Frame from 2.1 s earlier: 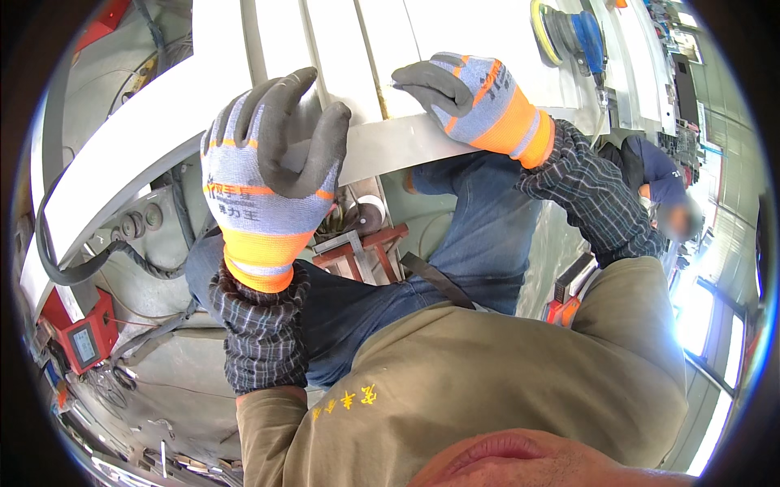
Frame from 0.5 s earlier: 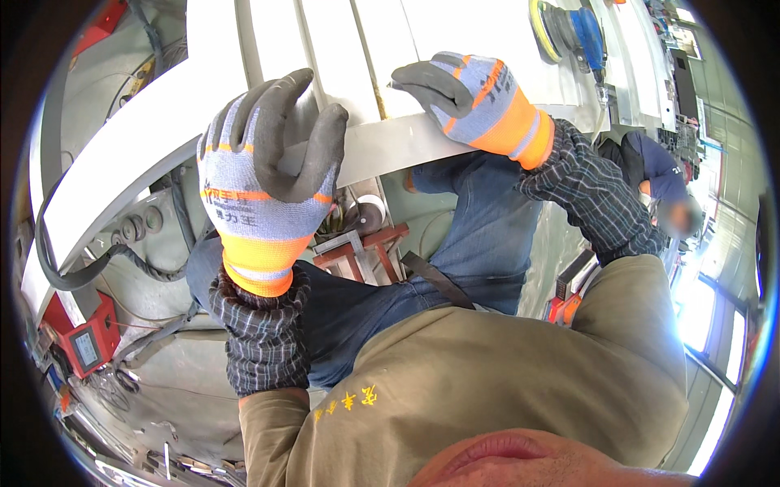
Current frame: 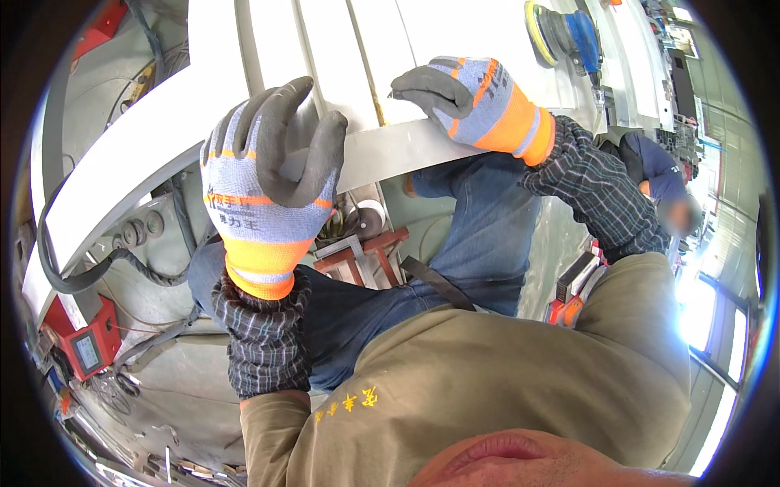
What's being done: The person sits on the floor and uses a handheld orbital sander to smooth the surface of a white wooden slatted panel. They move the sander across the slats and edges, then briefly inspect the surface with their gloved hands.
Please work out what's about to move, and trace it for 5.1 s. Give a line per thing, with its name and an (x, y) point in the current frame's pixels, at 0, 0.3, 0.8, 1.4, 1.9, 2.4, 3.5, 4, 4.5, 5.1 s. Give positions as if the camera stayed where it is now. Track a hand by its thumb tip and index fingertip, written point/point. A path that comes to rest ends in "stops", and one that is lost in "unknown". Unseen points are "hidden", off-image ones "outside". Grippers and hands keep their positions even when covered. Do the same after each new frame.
small thin dark scraper blade: (395, 95) (398, 103) (392, 87) (395, 106) (395, 100) (440, 81) (390, 96) (393, 109) (393, 105) (397, 99)
left hand: (333, 127)/(318, 93) (335, 128)/(326, 91) (333, 128)/(337, 98) (328, 128)/(327, 93) (333, 129)/(336, 99) (317, 129)/(299, 86) (326, 128)/(310, 89) (319, 128)/(319, 96) (322, 128)/(319, 91) (326, 123)/(310, 78)
right hand: (428, 100)/(401, 87) (432, 104)/(406, 92) (426, 94)/(399, 86) (432, 106)/(401, 94) (428, 100)/(399, 88) (465, 90)/(447, 75) (434, 101)/(420, 90) (444, 125)/(414, 83) (438, 118)/(408, 82) (433, 111)/(405, 75)

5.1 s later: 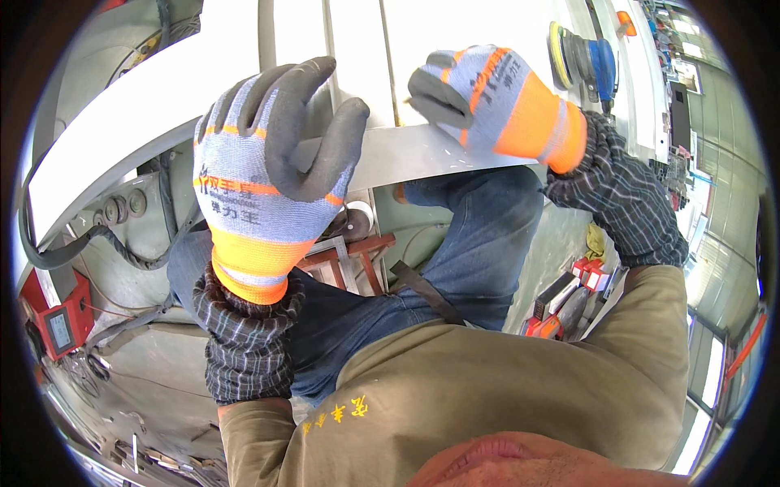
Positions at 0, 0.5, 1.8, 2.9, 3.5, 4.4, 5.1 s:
small thin dark scraper blade: (411, 101) (423, 113) (415, 93) (416, 95) (425, 100) (428, 114) (425, 114)
right hand: (447, 118)/(423, 77) (450, 120)/(429, 84) (445, 109)/(433, 86) (457, 123)/(430, 77) (460, 119)/(435, 77) (466, 131)/(432, 78) (470, 128)/(437, 78)

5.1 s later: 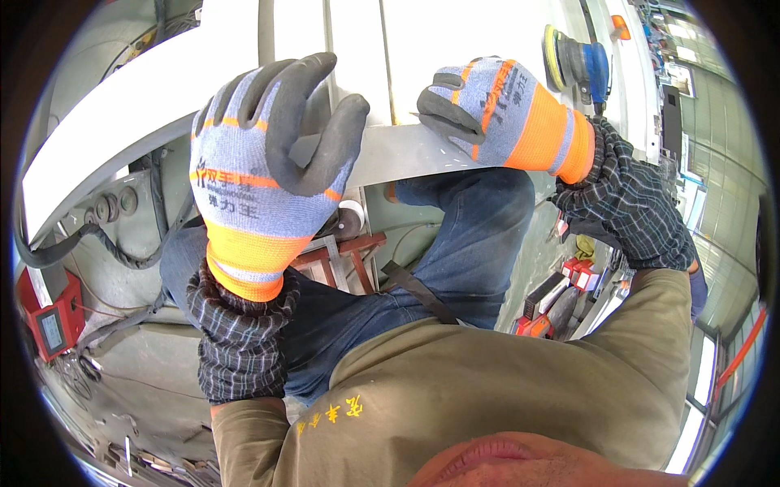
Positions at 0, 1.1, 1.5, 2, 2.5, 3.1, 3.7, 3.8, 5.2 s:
small thin dark scraper blade: (419, 114) (414, 118) (410, 98) (415, 109) (416, 116) (415, 112) (416, 102) (419, 115) (420, 104)
right hand: (464, 129)/(432, 79) (463, 128)/(422, 87) (454, 107)/(418, 79) (464, 124)/(423, 90) (464, 116)/(418, 82) (460, 118)/(419, 89) (458, 122)/(419, 89) (459, 123)/(421, 90) (463, 126)/(432, 93)

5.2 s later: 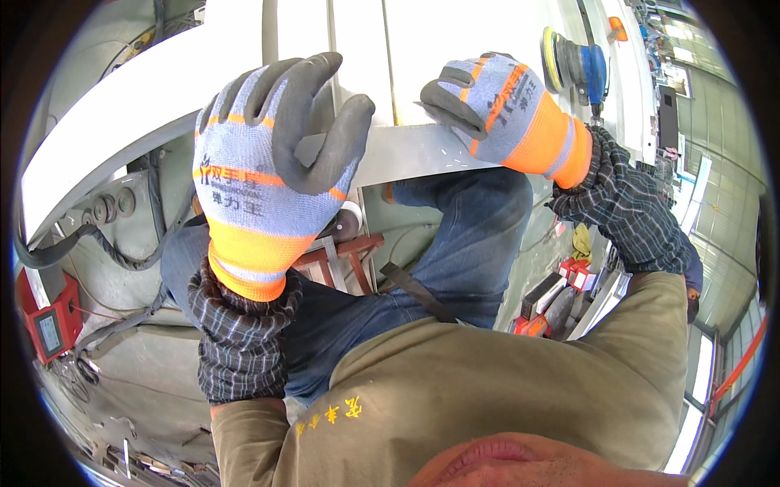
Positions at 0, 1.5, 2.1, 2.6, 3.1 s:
small thin dark scraper blade: (422, 103) (413, 106) (489, 95) (331, 221) (258, 255)
right hand: (464, 126)/(433, 93) (450, 117)/(424, 93) (504, 124)/(497, 106) (537, 66)/(567, 44) (544, 34)/(563, 17)

